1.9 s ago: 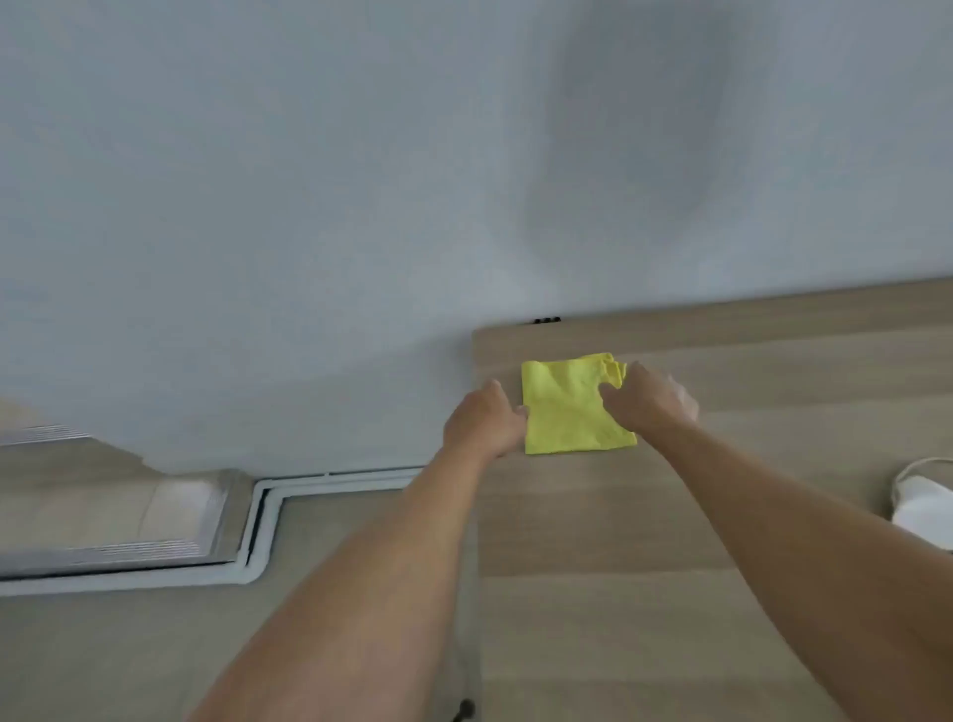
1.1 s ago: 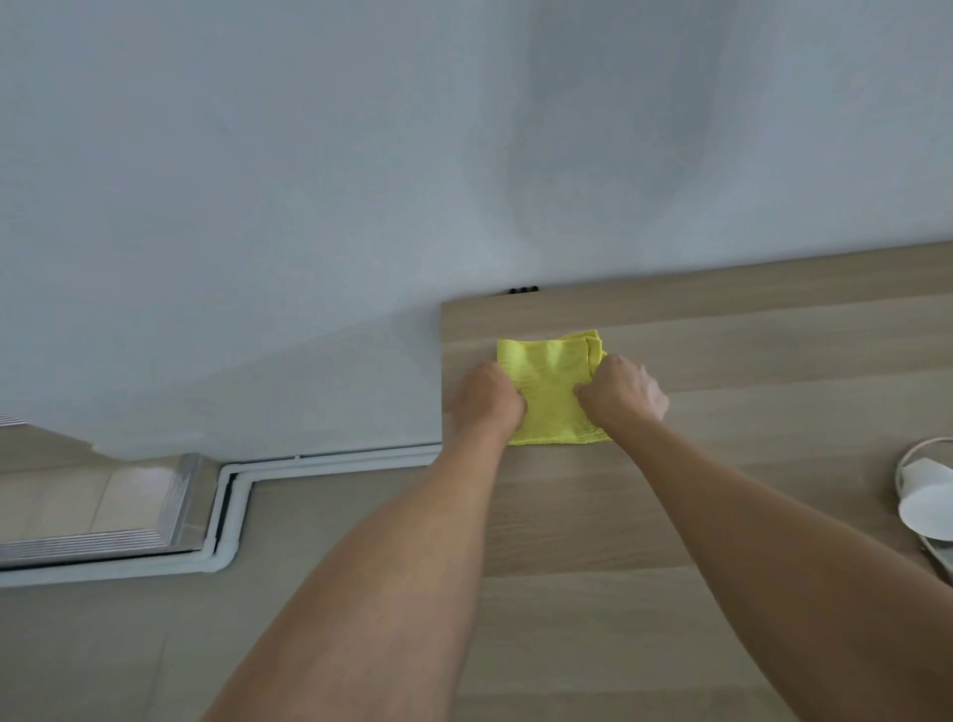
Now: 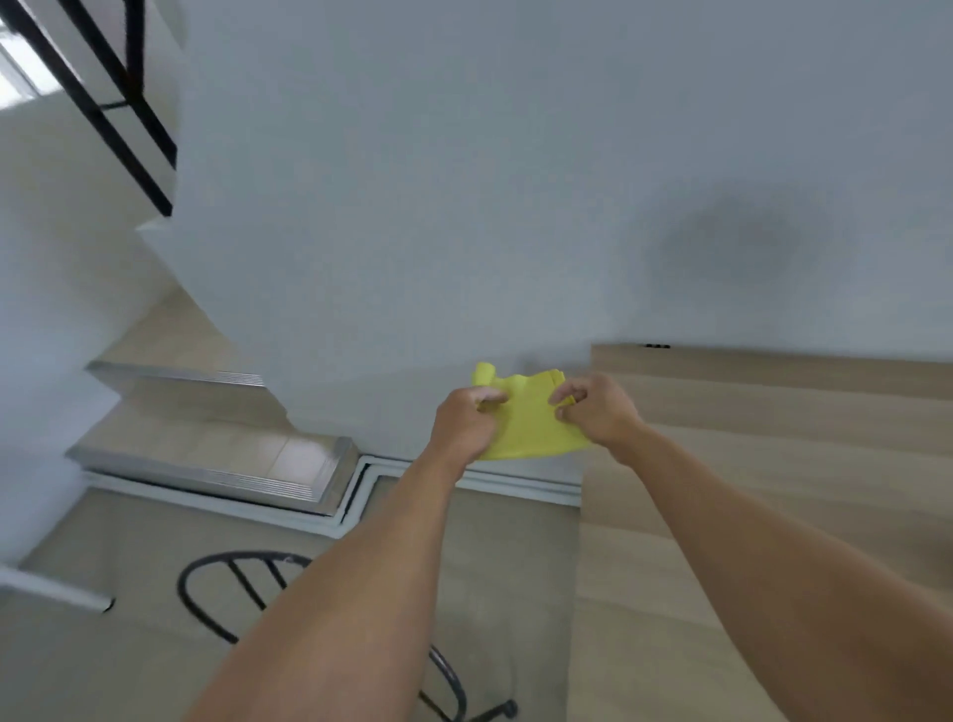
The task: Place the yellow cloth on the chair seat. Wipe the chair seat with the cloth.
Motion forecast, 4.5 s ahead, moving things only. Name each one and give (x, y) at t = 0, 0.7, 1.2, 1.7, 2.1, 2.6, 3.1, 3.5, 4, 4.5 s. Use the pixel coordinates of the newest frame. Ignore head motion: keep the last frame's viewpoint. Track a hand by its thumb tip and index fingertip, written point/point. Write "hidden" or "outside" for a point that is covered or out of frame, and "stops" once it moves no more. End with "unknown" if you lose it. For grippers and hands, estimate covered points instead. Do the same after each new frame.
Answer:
folded yellow cloth: (527, 415) (158, 549) outside outside outside outside outside outside outside outside
left hand: (481, 419)/(506, 393) (75, 601)/(119, 540) outside outside outside outside outside outside outside outside
right hand: (559, 415)/(552, 403) (238, 521)/(209, 505) outside/(34, 718) outside outside outside outside outside outside outside

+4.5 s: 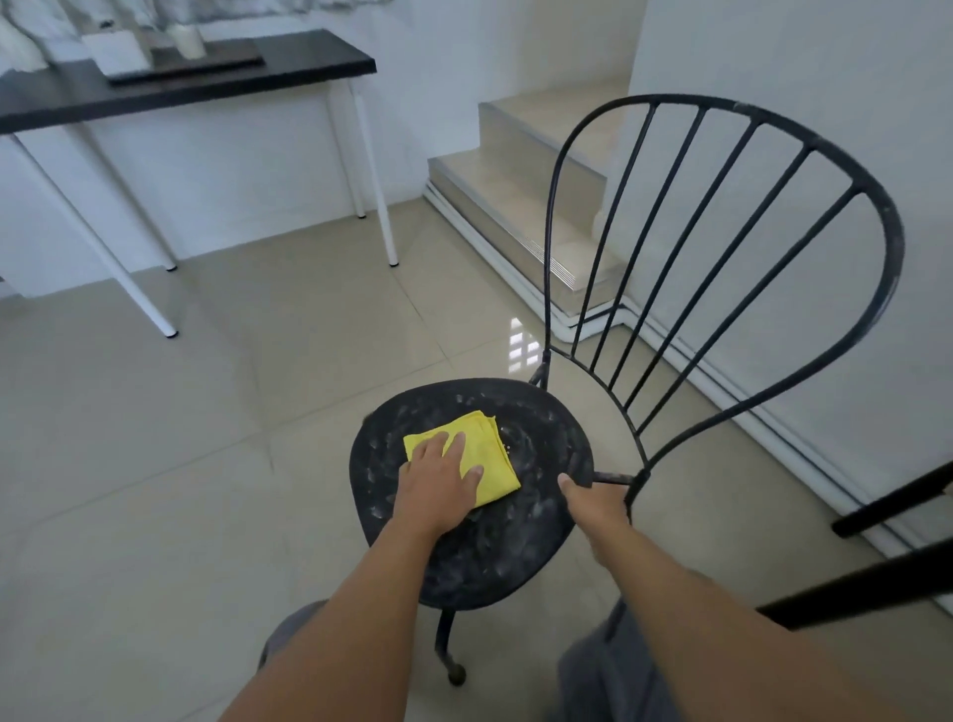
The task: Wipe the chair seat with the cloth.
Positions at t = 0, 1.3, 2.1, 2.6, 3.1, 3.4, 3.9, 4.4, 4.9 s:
folded yellow cloth: (463, 463) (466, 451) (459, 420) (532, 438) (461, 405) (425, 448) (469, 479) (535, 417) (421, 422)
left hand: (478, 462)/(457, 428) (500, 470)/(488, 425) (483, 423)/(469, 390) (566, 451)/(547, 410) (497, 409)/(474, 377) (464, 449)/(438, 413) (507, 492)/(483, 447) (569, 429)/(547, 393) (458, 424)/(432, 394)
right hand: (558, 476)/(591, 491) (588, 475)/(570, 472) (588, 487)/(566, 480) (586, 488)/(567, 478) (588, 487)/(571, 479) (587, 485)/(565, 479) stops

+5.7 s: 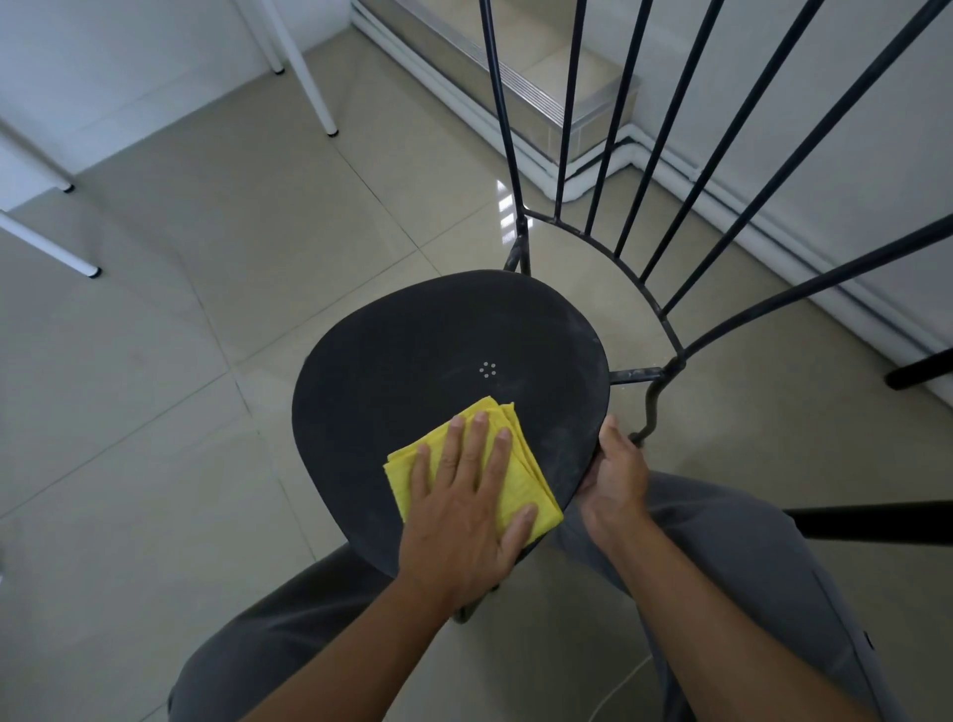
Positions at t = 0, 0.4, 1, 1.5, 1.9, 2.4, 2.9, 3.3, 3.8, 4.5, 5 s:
folded yellow cloth: (474, 485) (535, 395) (397, 332) (348, 438) (433, 502) (536, 410) (476, 312) (366, 355) (405, 489) (544, 360) (368, 343)
left hand: (528, 504)/(498, 432) (589, 412)/(554, 353) (447, 328)/(409, 290) (400, 433)/(358, 388) (490, 516)/(453, 447) (592, 431)/(558, 368) (526, 315)/(490, 274) (417, 350)/(377, 314) (461, 495)/(419, 436) (595, 374)/(560, 322) (418, 330)/(379, 301)
right hand: (600, 418)/(569, 413) (594, 431)/(563, 421) (600, 427)/(565, 417) (598, 427)/(570, 423) (601, 426)/(569, 418) (593, 428)/(559, 418) (604, 428)/(574, 436) (599, 427)/(574, 430) (600, 424)/(567, 420) stops

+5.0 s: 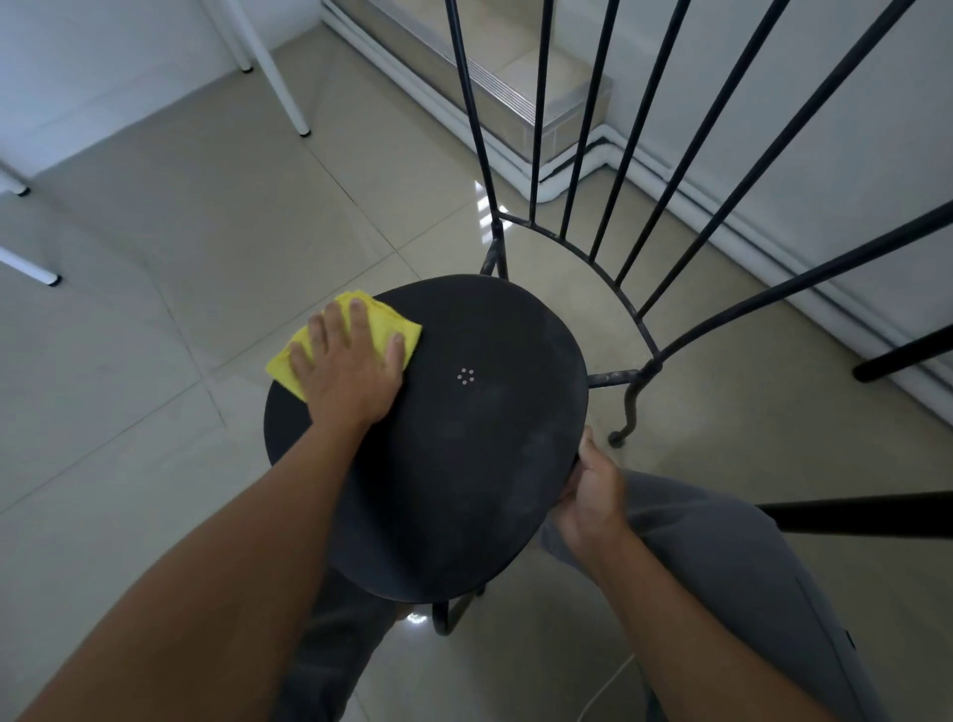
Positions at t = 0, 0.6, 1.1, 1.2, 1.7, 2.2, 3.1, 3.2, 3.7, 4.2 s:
folded yellow cloth: (344, 351) (357, 486) (502, 433) (512, 403) (412, 331) (356, 480) (497, 382) (494, 381) (458, 406) (440, 369)
left hand: (395, 337)/(354, 307) (413, 484)/(372, 433) (558, 450)/(520, 386) (566, 419)/(529, 361) (463, 327)/(422, 291) (413, 477)/(370, 427) (549, 389)/(509, 337) (546, 389)/(504, 336) (502, 407)/(470, 352) (484, 363)/(435, 326)
right hand: (582, 431)/(546, 425) (582, 430)/(548, 426) (578, 428)/(536, 428) (575, 431)/(542, 423) (582, 432)/(538, 426) (581, 428)/(550, 431) (584, 432)/(549, 425) (585, 431)/(547, 423) (589, 447)/(583, 447) (533, 330)/(544, 320)

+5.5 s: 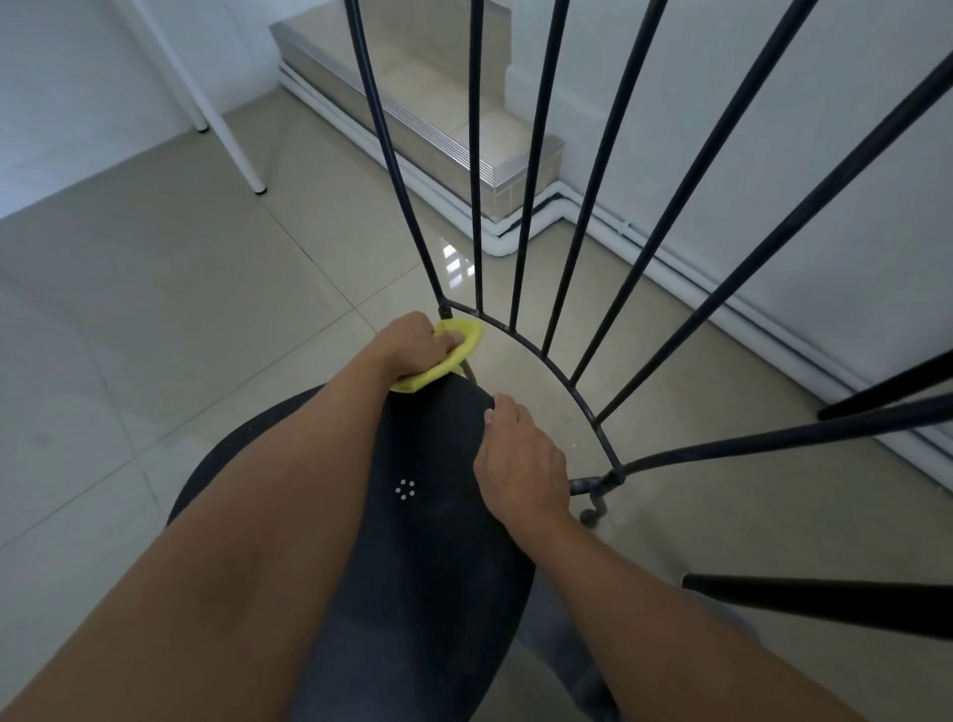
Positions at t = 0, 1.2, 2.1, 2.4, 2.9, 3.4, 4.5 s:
folded yellow cloth: (438, 356) (433, 356) (436, 355) (428, 354) (431, 356) (432, 351) (435, 454)
left hand: (457, 333)/(428, 346) (453, 330)/(427, 352) (454, 339)/(433, 352) (448, 345)/(439, 343) (454, 338)/(441, 340) (452, 331)/(443, 342) (480, 457)/(444, 398)
right hand: (492, 410)/(492, 404) (493, 409)/(493, 405) (493, 409)/(493, 404) (491, 410)/(492, 406) (490, 409)/(491, 406) (490, 410)/(492, 409) (598, 483)/(625, 531)

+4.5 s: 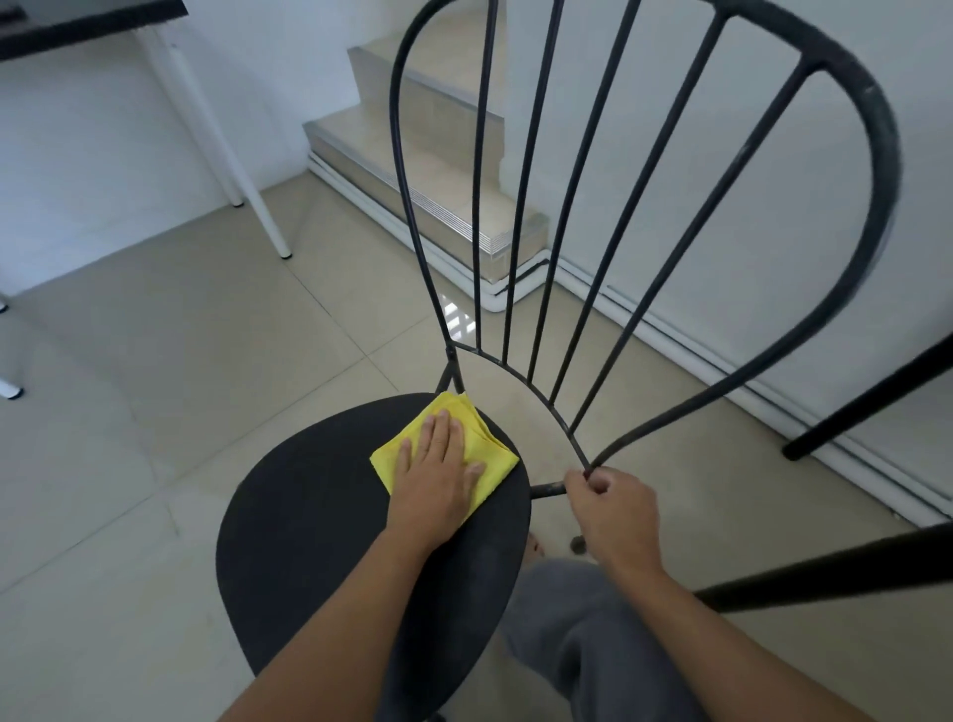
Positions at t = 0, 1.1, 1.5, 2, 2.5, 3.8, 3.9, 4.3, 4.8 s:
folded yellow cloth: (444, 457) (530, 480) (525, 479) (518, 474) (517, 475) (531, 484) (518, 480) (516, 483) (502, 489)
left hand: (479, 457)/(451, 415) (576, 481)/(558, 479) (570, 478)/(547, 473) (559, 480)/(538, 469) (553, 476)/(539, 468) (563, 469)/(553, 476) (541, 470)/(534, 476) (535, 469)/(528, 476) (522, 490)/(521, 443)
right hand: (570, 473)/(589, 506) (608, 385)/(612, 442) (603, 388)/(607, 445) (601, 389)/(601, 446) (600, 389)/(597, 445) (597, 392)/(608, 444) (595, 391)/(601, 445) stops

